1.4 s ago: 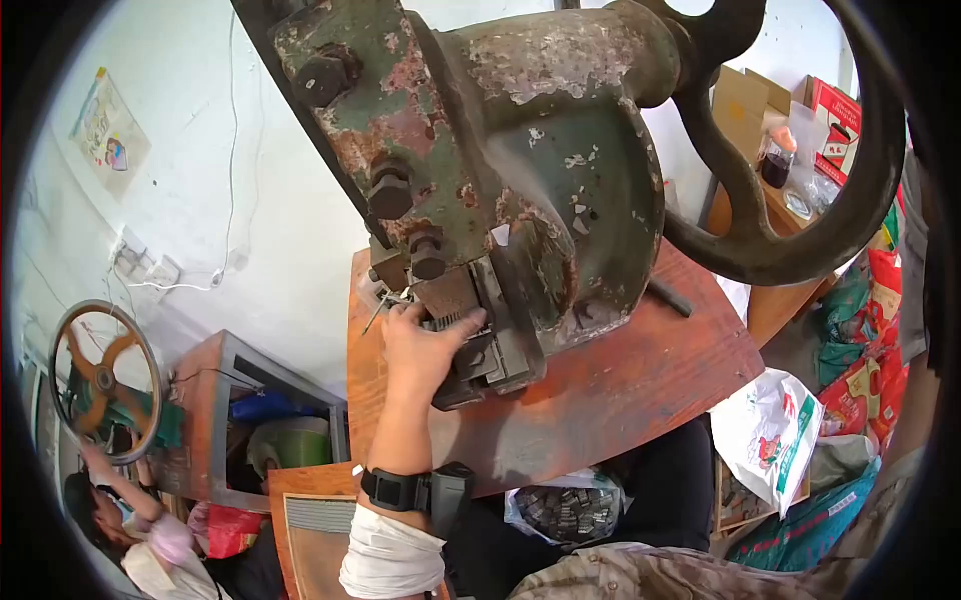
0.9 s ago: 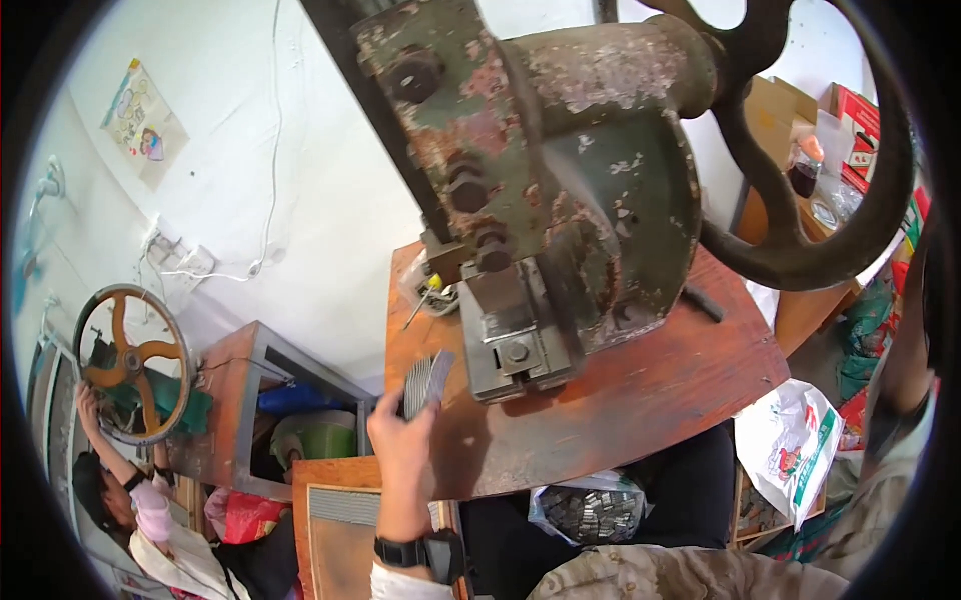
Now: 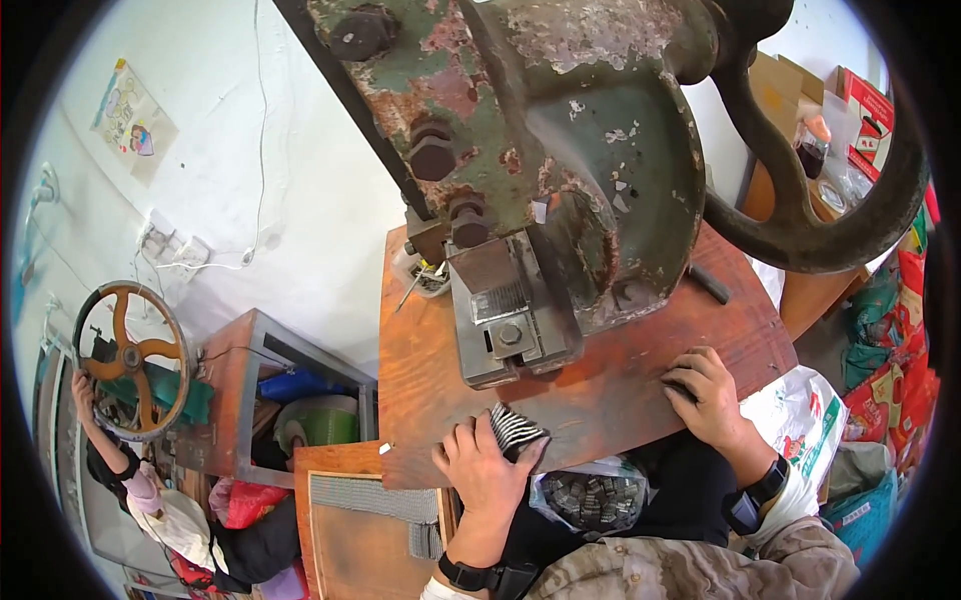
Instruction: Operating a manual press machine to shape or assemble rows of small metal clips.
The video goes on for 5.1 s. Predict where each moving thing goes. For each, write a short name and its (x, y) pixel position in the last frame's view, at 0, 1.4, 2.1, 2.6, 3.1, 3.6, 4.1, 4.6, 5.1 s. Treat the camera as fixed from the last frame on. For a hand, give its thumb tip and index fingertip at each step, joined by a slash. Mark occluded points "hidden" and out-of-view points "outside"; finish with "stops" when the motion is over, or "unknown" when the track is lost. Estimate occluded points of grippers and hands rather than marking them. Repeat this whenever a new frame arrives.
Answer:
bunch of metal clip strips: (425, 538) (435, 536) (431, 536) (414, 540) (385, 526) (477, 289) (495, 303) (502, 295) (500, 295)
left hand: (542, 438)/(486, 413) (432, 541)/(417, 532) (437, 544)/(417, 527) (426, 547)/(406, 535) (393, 525)/(386, 512) (492, 297)/(465, 287) (461, 312)/(458, 277) (479, 304)/(475, 270) (482, 296)/(474, 268)
right hand: (670, 392)/(671, 377) (679, 377)/(678, 369) (681, 373)/(682, 366) (679, 374)/(679, 367) (670, 383)/(672, 374) (661, 390)/(664, 378) (641, 401)/(643, 384) (502, 319)/(524, 244) (507, 305)/(514, 250)

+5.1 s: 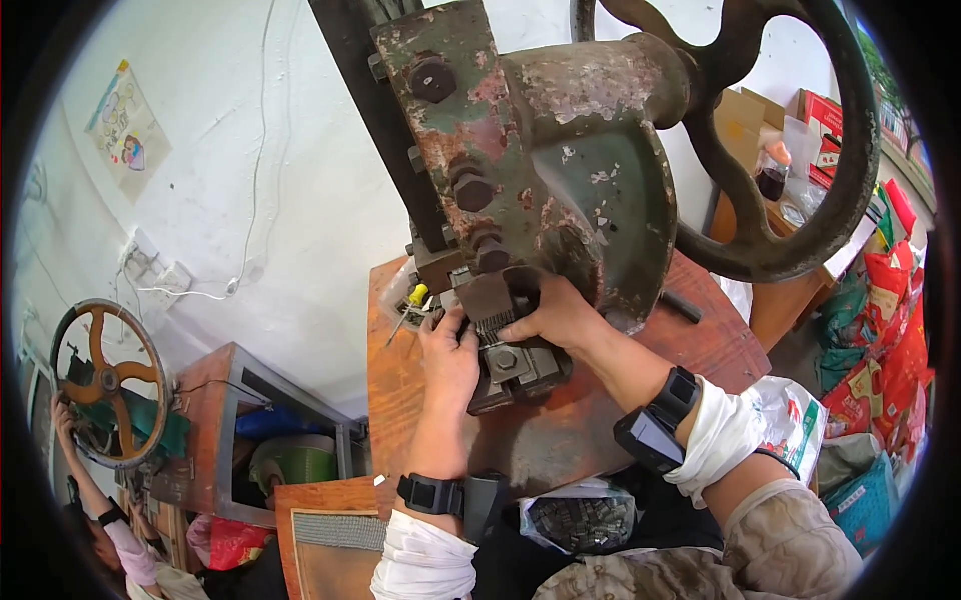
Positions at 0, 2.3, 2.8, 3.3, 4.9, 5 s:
bunch of metal clip strips: (494, 325) (502, 338) (482, 325) (410, 429) (500, 452) (495, 453)
left hand: (471, 329)/(463, 303) (476, 344)/(475, 322) (504, 326)/(472, 316) (403, 440)/(403, 426) (518, 459)/(484, 441) (508, 455)/(479, 443)
right hand: (499, 336)/(502, 285) (804, 248)/(831, 218) unknown

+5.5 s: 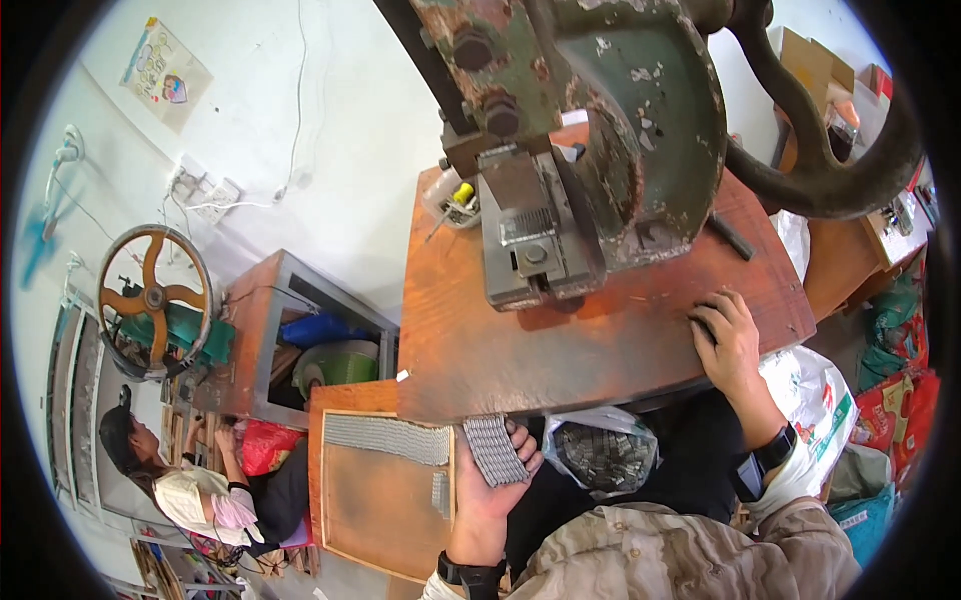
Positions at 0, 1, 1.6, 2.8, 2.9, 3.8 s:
bunch of metal clip strips: (494, 450) (345, 432) hidden hidden hidden hidden
bunch of metal clip strips: hidden hidden hidden (343, 473) (342, 474) (495, 223)
left hand: (453, 422)/(505, 431) (349, 432)/(331, 432) (348, 454)/(338, 452) (353, 478)/(336, 476) (352, 475)/(336, 477) (516, 230)/(485, 219)
right hand: (698, 326)/(698, 313) (744, 310)/(740, 301) (771, 305)/(768, 295) unknown

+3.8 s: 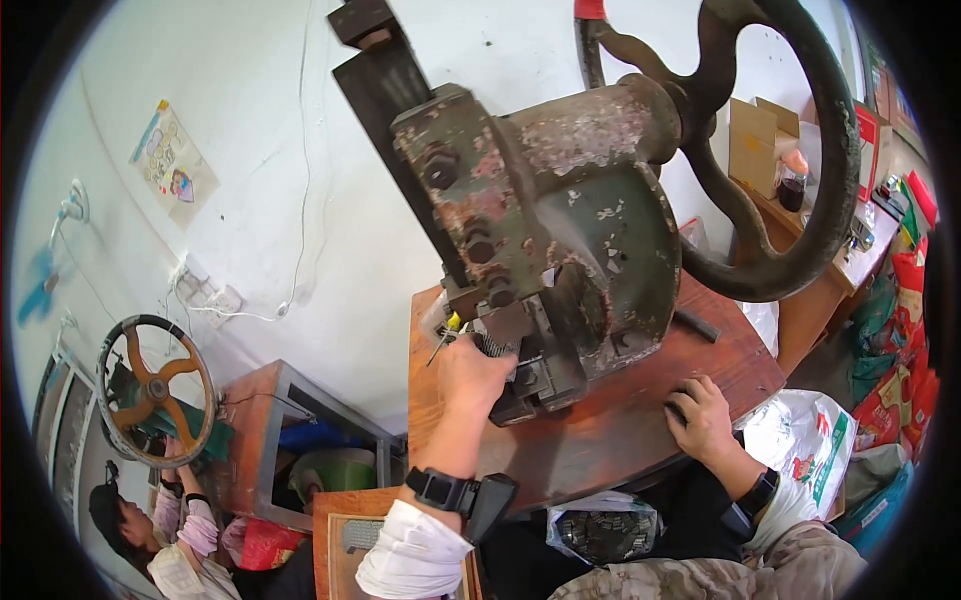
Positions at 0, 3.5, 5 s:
bunch of metal clip strips: (494, 345) (490, 351) (516, 453)
left hand: (513, 351)/(484, 342) (489, 377)/(462, 364) (532, 459)/(496, 435)
right hand: (672, 411)/(673, 399) (783, 252)/(774, 183) (679, 436)/(674, 422)

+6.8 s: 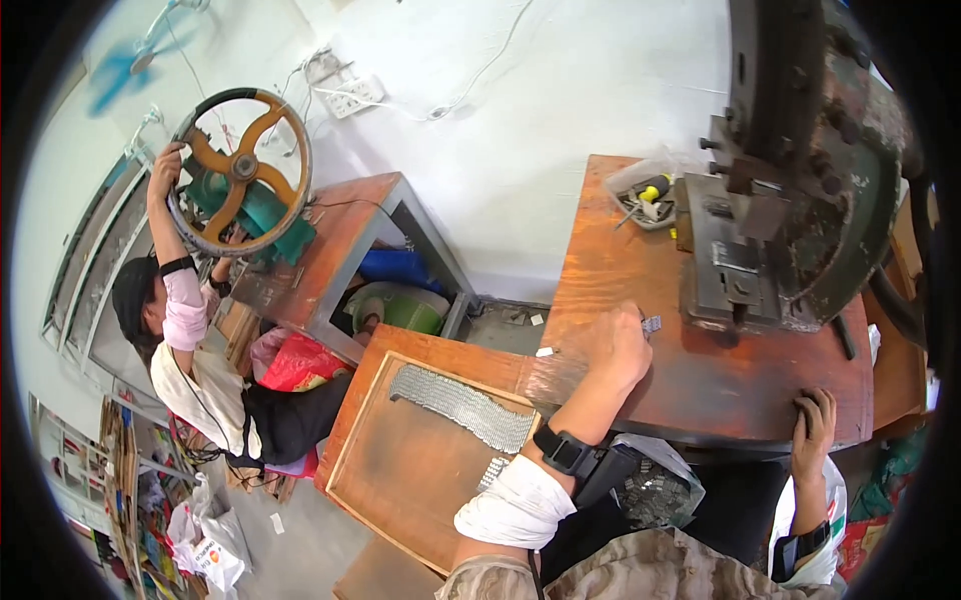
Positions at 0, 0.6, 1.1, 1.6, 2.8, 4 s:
single metal clip strip: (649, 324) (397, 374) hidden hidden hidden hidden
bunch of metal clip strips: hidden hidden (410, 382) (405, 381) (695, 252) (722, 258)
left hand: (638, 330)/(632, 319) (403, 377)/(397, 374) (412, 387)/(402, 372) (408, 392)/(396, 375) (696, 259)/(676, 244) (691, 250)/(695, 229)
right hand: (806, 416)/(806, 404) (830, 430)/(827, 411) (832, 435)/(833, 416) (828, 437)/(829, 417) (791, 426)/(794, 402) (716, 272)/(753, 223)

